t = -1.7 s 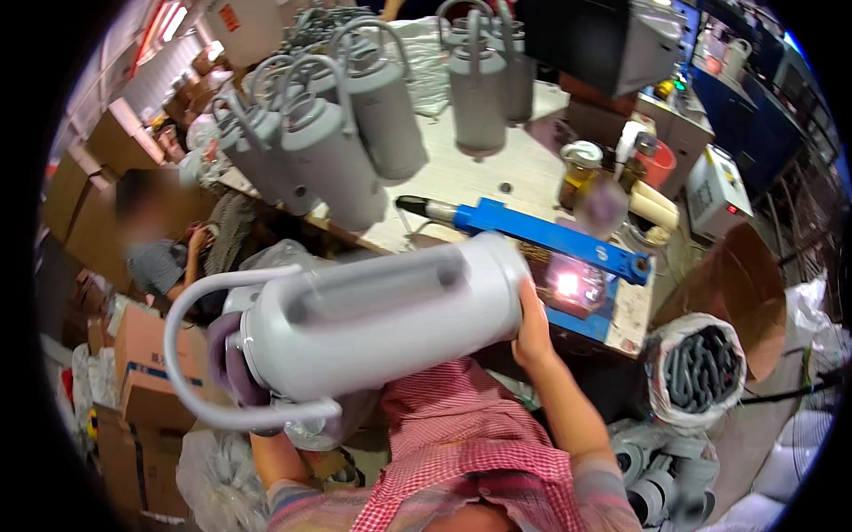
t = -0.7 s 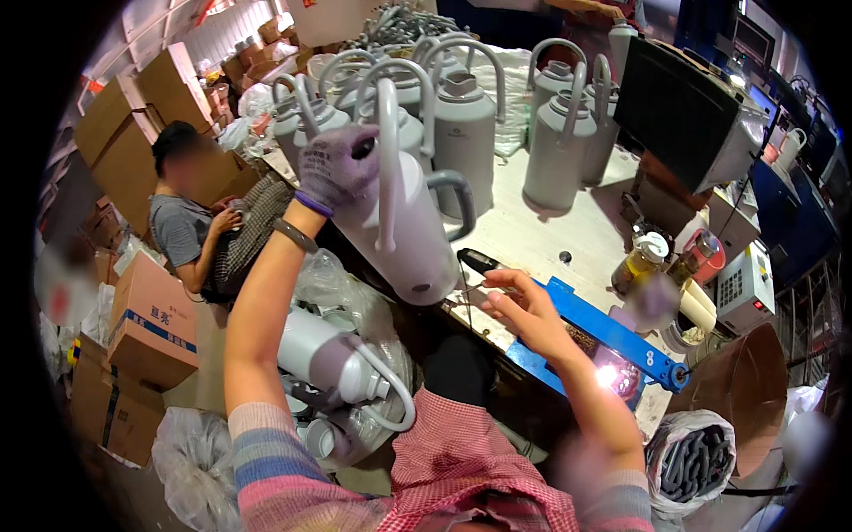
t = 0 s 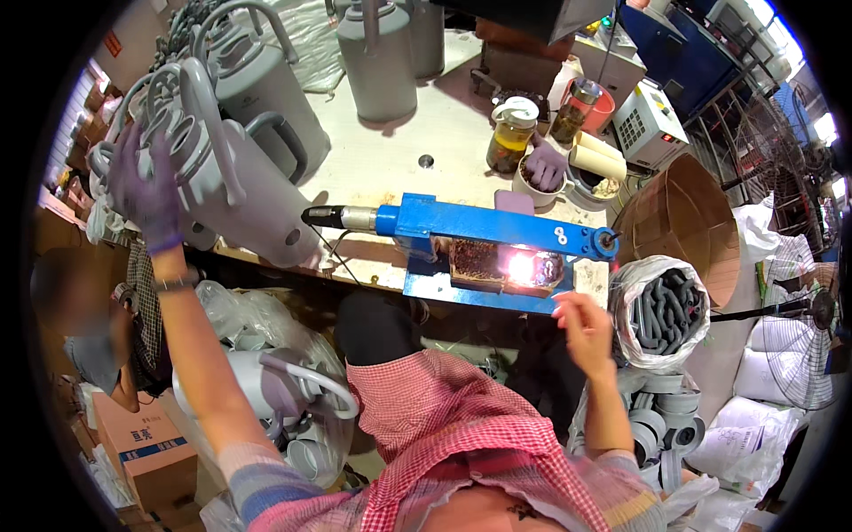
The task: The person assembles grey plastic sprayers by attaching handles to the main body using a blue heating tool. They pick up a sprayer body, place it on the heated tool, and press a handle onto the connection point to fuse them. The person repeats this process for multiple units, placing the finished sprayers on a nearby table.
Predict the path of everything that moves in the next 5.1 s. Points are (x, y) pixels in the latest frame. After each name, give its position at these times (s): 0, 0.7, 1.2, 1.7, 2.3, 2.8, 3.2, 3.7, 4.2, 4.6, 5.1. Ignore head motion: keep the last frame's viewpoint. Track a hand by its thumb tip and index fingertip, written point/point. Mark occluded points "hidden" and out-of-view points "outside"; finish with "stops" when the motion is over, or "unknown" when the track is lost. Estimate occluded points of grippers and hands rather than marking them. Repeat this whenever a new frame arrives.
grey plastic flask body: (378, 63) (378, 63) (378, 63) (378, 63) (378, 63) (378, 63) (389, 57) (461, 127) (585, 363) (671, 331) (632, 326)
purple smartphone: (515, 213) (504, 216) (541, 201) (525, 204) (531, 205) (533, 192) stops
left hand: (152, 138)/(135, 121) (265, 315)/(232, 278) (284, 299)/(262, 259) (274, 323)/(252, 283) (267, 349)/(245, 311) (290, 279)/(273, 259) (298, 225)/(298, 217) (335, 232)/(341, 204) (456, 324)/(465, 310) (476, 252)/(471, 242) (576, 240)/(573, 230)
right hand: (568, 302)/(565, 293) (497, 211)/(474, 201) (528, 178)/(517, 177) (512, 181)/(502, 175) (525, 179)/(511, 173) (487, 139)/(475, 117) outside (745, 107)/(719, 146) (708, 384)/(703, 363) (696, 397)/(693, 386) (700, 376)/(699, 365)

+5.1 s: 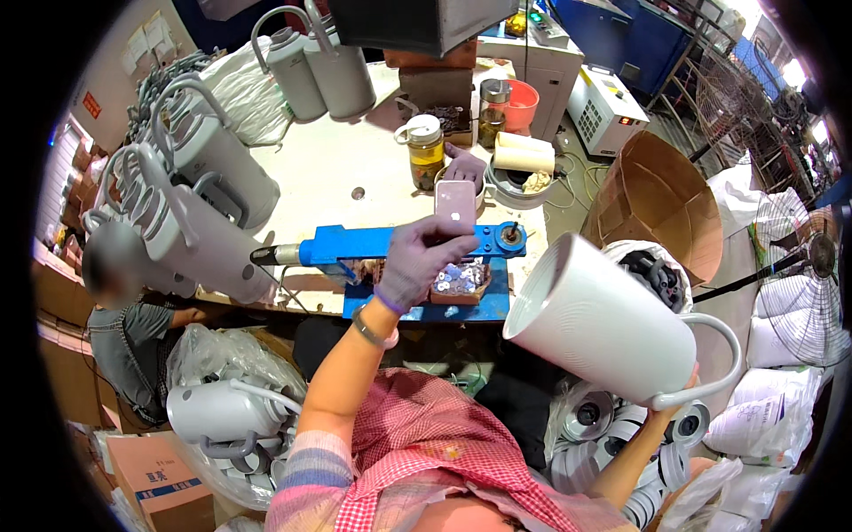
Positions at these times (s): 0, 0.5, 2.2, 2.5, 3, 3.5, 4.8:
grey plastic flask body: (606, 322) (588, 333) (589, 326) (570, 274) (437, 275) (439, 276) (450, 285)
left hand: (470, 241)/(470, 232) (513, 230)/(512, 222) (511, 235)/(512, 219) (467, 249)/(468, 224) (341, 297)/(344, 294) (342, 291)/(341, 295) (450, 208)/(477, 208)
right hand: (684, 364)/(683, 352) (686, 357)/(675, 345) (687, 346)/(675, 336) (677, 261)/(667, 258) (572, 245)/(560, 223) (566, 243)/(556, 222) (571, 250)/(563, 230)

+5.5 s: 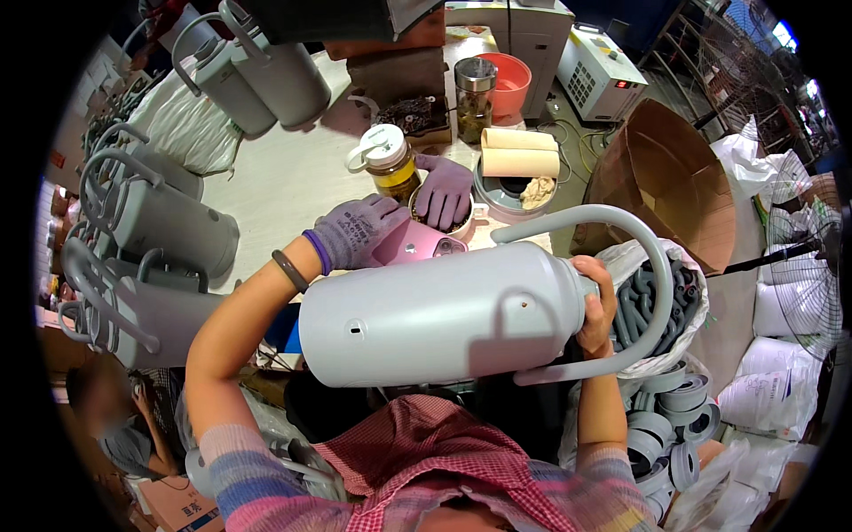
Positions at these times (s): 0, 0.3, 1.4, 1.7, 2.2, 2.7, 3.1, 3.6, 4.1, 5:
grey plastic flask body: (439, 317) (439, 316) (445, 313) (452, 311) (423, 296) (419, 293) (417, 287) (438, 296) (436, 316) (419, 320)
dark grey plastic handle: hidden hidden hidden hidden hidden (692, 350) (686, 364) (684, 370) (544, 157) (405, 245)
left hand: (380, 264)/(406, 212) (381, 265)/(410, 212) (337, 345)/(300, 272) (315, 348)/(255, 300) (301, 337)/(284, 311) (299, 335)/(304, 312) (300, 331)/(306, 312) (320, 333)/(323, 312) (329, 332)/(331, 310) (336, 337)/(337, 316)
right hand: (588, 297)/(575, 265) (586, 299)/(575, 265) (581, 296)/(576, 258) (570, 298)/(576, 256) (616, 311)/(626, 302) (680, 358)/(690, 345) (676, 376)/(690, 359) (678, 371)/(685, 368) (607, 210)/(566, 188) (419, 270)/(428, 241)

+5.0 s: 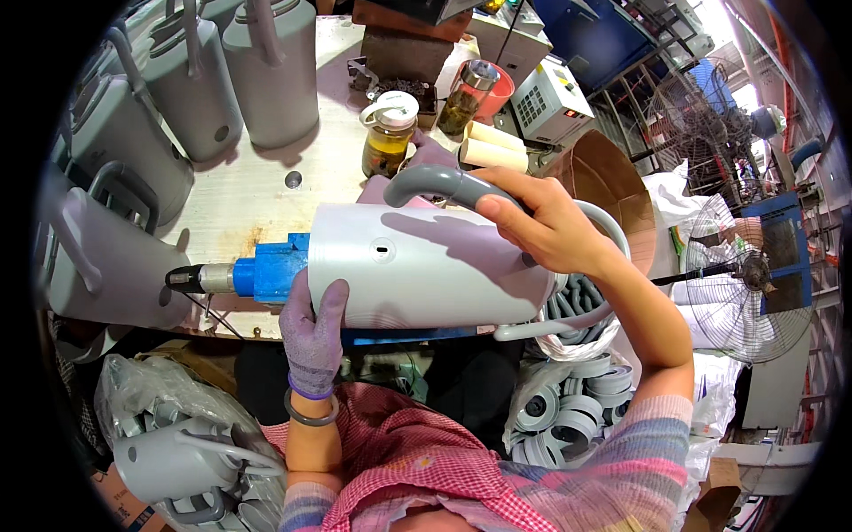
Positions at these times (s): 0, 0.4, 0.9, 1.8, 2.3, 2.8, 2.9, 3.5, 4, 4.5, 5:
grey plastic flask body: (429, 269) (429, 268) (426, 300) (561, 301) (570, 298) (568, 291) (567, 290) (565, 300) (566, 310) (571, 302) (575, 282)
dark grey plastic handle: (455, 186) (444, 202) (431, 227) (616, 260) (619, 264) (619, 261) (618, 260) (622, 271) (623, 277) (619, 275) (612, 239)
left hand: (339, 281)/(332, 263) (338, 283)/(334, 265) (307, 314)/(304, 286) (355, 293)/(347, 283) (515, 259)/(516, 233) (519, 260)/(520, 239) (521, 258)/(522, 238) (429, 316)/(428, 297) (415, 294)/(406, 286) (519, 269)/(520, 249) (508, 268)/(507, 228)
right hand: (479, 205)/(466, 190) (468, 222)/(458, 198) (421, 256)/(428, 218) (610, 266)/(608, 256) (611, 274)/(610, 261) (612, 271)/(612, 256) (611, 271)/(611, 256) (616, 283)/(617, 272) (615, 287)/(617, 279) (613, 288)/(614, 275) (613, 246)/(614, 246)

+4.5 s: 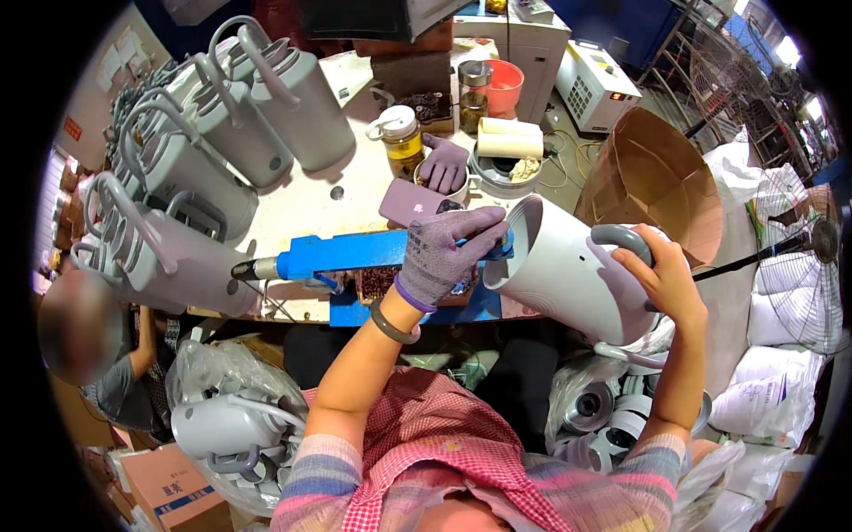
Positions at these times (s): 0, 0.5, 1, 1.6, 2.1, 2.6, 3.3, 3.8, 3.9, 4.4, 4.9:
grey plastic flask body: (575, 275) (564, 249) (519, 237) (522, 239) (516, 238) (511, 239) (508, 251) (508, 253) (505, 253) (512, 254) (509, 258)
purple smartphone: (418, 206) (418, 206) (418, 206) (418, 206) (418, 206) (418, 206) (425, 215) (407, 207) (393, 206) (383, 200) (325, 261)
dark grey plastic handle: (628, 241) (598, 197) (534, 189) (528, 200) (527, 223) (530, 225) (532, 216) (532, 217) (529, 215) stops
left hand: (499, 239)/(499, 220) (493, 241)/(494, 204) (463, 241)/(469, 260) (471, 244)/(477, 256) (473, 252)/(475, 260) (421, 239)/(422, 219) (398, 224)/(429, 182) (390, 210)/(397, 193) (381, 212)/(383, 193) (381, 202)/(374, 193) (314, 268)/(306, 253)
right hand: (619, 254)/(626, 242) (594, 203)/(609, 206) (529, 198)/(556, 194) (525, 201)/(555, 209) (519, 222)/(554, 220) (520, 225)/(556, 221) (526, 209)/(557, 214) (527, 209)/(558, 215) (525, 208)/(557, 213) (524, 203)/(554, 209) (524, 205)/(551, 209)

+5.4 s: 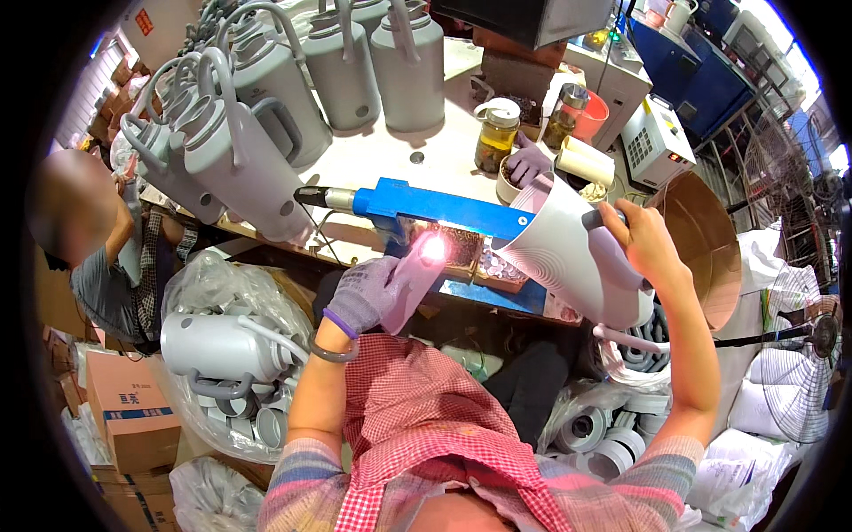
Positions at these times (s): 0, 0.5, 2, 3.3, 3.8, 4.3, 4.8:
grey plastic flask body: (579, 259) (576, 255) (582, 257) (487, 404) (415, 307) (380, 366) (413, 381)
purple smartphone: (415, 279) (426, 256) (424, 247) (429, 240) stops
dark grey plastic handle: (602, 219) (603, 218) (610, 215) (473, 304) (347, 197) (330, 288) (384, 282)
grey plastic base cap: hidden hidden hidden hidden hidden (651, 445) (549, 387)
left hand: (411, 276)/(401, 268) (418, 235)/(407, 240) (417, 253)/(390, 229) (420, 353)/(432, 329) (307, 327)/(305, 308) (281, 373)/(279, 362) (321, 363)/(323, 339)
right hand: (602, 210)/(616, 222) (605, 210)/(617, 220) (612, 204)/(623, 213) (663, 402)/(672, 398) (642, 394)/(644, 389) (659, 436)/(669, 427) (510, 448)/(558, 391)

